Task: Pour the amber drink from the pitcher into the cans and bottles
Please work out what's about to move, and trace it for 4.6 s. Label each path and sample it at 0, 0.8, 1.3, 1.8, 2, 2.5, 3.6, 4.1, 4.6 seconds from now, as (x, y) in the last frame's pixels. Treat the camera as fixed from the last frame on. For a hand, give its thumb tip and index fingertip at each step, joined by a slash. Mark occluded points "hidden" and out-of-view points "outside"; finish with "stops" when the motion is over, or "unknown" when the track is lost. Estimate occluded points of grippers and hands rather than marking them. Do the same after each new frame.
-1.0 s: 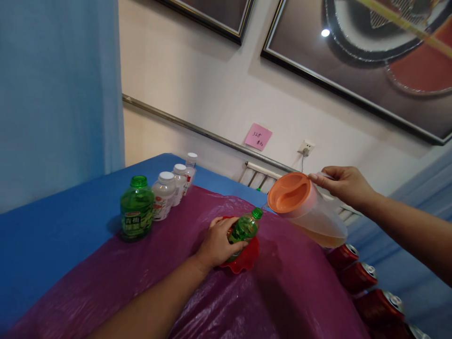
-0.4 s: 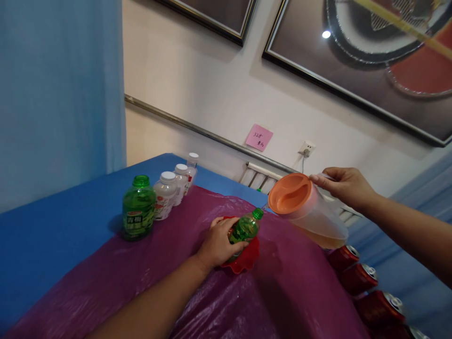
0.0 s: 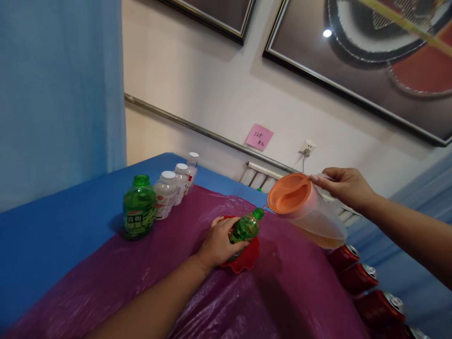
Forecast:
clear pitcher with orange lid: (308, 211) (304, 214) (298, 234) (303, 246) stops
green plastic bottle: (244, 231) (244, 230) (244, 228) (240, 224) (239, 222) (250, 234) (330, 221) (324, 219) (332, 225)
left hand: (246, 245)/(244, 222) (246, 244)/(244, 221) (245, 240)/(243, 218) (245, 230)/(235, 210) (244, 229)/(233, 208) (253, 247)/(244, 218) unknown
right hand: (308, 177)/(326, 190) (307, 182)/(324, 195) (325, 211)/(330, 229) (339, 244)/(332, 256) (350, 253)/(347, 254) (253, 265)/(265, 229) (322, 223)/(331, 224) (321, 218)/(326, 219) unknown

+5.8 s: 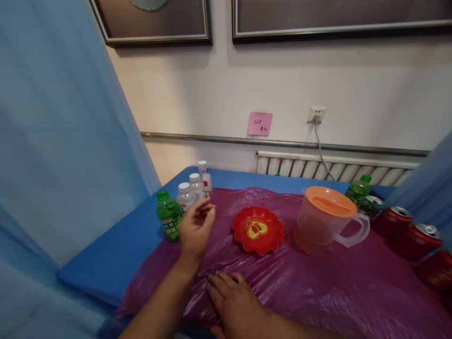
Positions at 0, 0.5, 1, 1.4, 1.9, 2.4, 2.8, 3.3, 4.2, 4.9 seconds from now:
clear pitcher with orange lid: (322, 220) (322, 220) (322, 220) (322, 220) (319, 214) (317, 201) (311, 189) (304, 183) (304, 179) (305, 179)
green plastic bottle: (169, 217) (170, 215) (215, 202) (253, 202) (257, 210) (256, 209) (259, 212) stops
left hand: (211, 208)/(204, 198) (182, 217)/(166, 213) (226, 212)/(211, 203) (258, 209)/(248, 195) (259, 219)/(252, 202) (257, 219)/(252, 202) (258, 224)/(253, 203) stops
right hand: (205, 336)/(202, 285) outside/(202, 322) outside/(221, 324) (334, 268)/(328, 257) (355, 211)/(351, 224) (346, 177)/(354, 192) (325, 157)/(344, 170) (304, 154)/(324, 162) (300, 152)/(326, 157) (301, 152)/(327, 156)

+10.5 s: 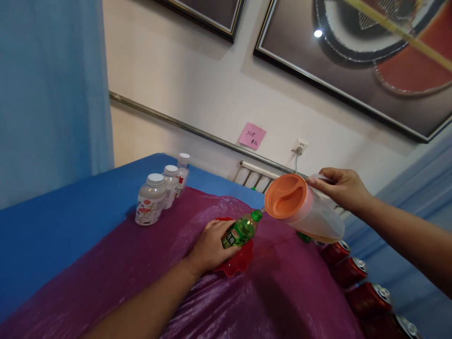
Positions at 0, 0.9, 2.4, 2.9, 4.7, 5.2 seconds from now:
clear pitcher with orange lid: (305, 208) (292, 226) (294, 241) stops
green plastic bottle: (241, 232) (240, 230) (252, 242) (342, 287) (335, 240) (335, 240)
left hand: (237, 248)/(239, 224) (237, 245)/(237, 221) (245, 259)/(246, 229) (243, 246)/(244, 224) (185, 201)/(158, 186) (169, 200)/(135, 188)
right hand: (306, 180)/(322, 191) (315, 201)/(322, 218) (252, 257)/(261, 229) (332, 298)/(346, 274) (310, 305)/(311, 300) outside/(223, 338)

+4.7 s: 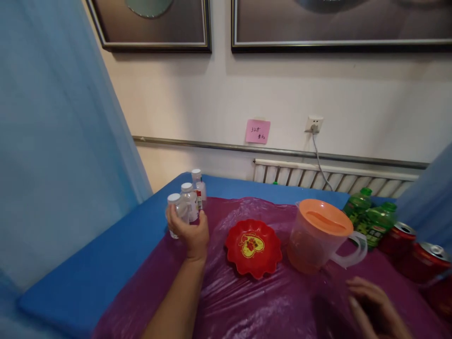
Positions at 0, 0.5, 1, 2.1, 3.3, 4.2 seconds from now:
small clear bottle with white and red label: (177, 214) (176, 213) (173, 208) (254, 240) (236, 221) (243, 213)
white bottle cap: (174, 198) (172, 199) (170, 194) (279, 248) (296, 280) (298, 299)
left hand: (200, 211)/(174, 204) (191, 211)/(162, 207) (188, 207)/(172, 205) (256, 250)/(263, 234) (244, 230)/(231, 208) (250, 216)/(239, 199)
right hand: (349, 303)/(350, 296) outside/(260, 332) outside/(262, 329) (279, 255)/(278, 247) (301, 288)/(297, 278) (319, 294)/(319, 284)

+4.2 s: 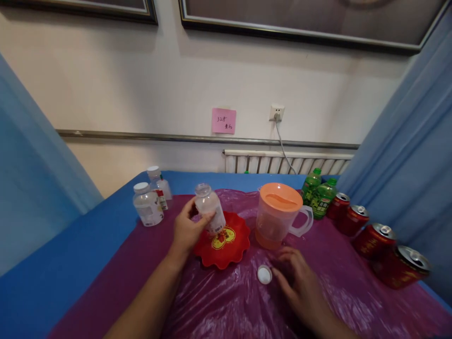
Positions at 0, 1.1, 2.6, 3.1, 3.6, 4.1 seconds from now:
clear pitcher with orange lid: (277, 216) (257, 202) (247, 194) stops
small clear bottle with white and red label: (210, 210) (216, 223) stops
left hand: (213, 211)/(202, 197) (219, 232)/(213, 211) (222, 235)/(216, 214) stops
right hand: (279, 270)/(279, 261) (267, 172)/(283, 181) (244, 171)/(268, 173) (244, 171)/(267, 172) stops

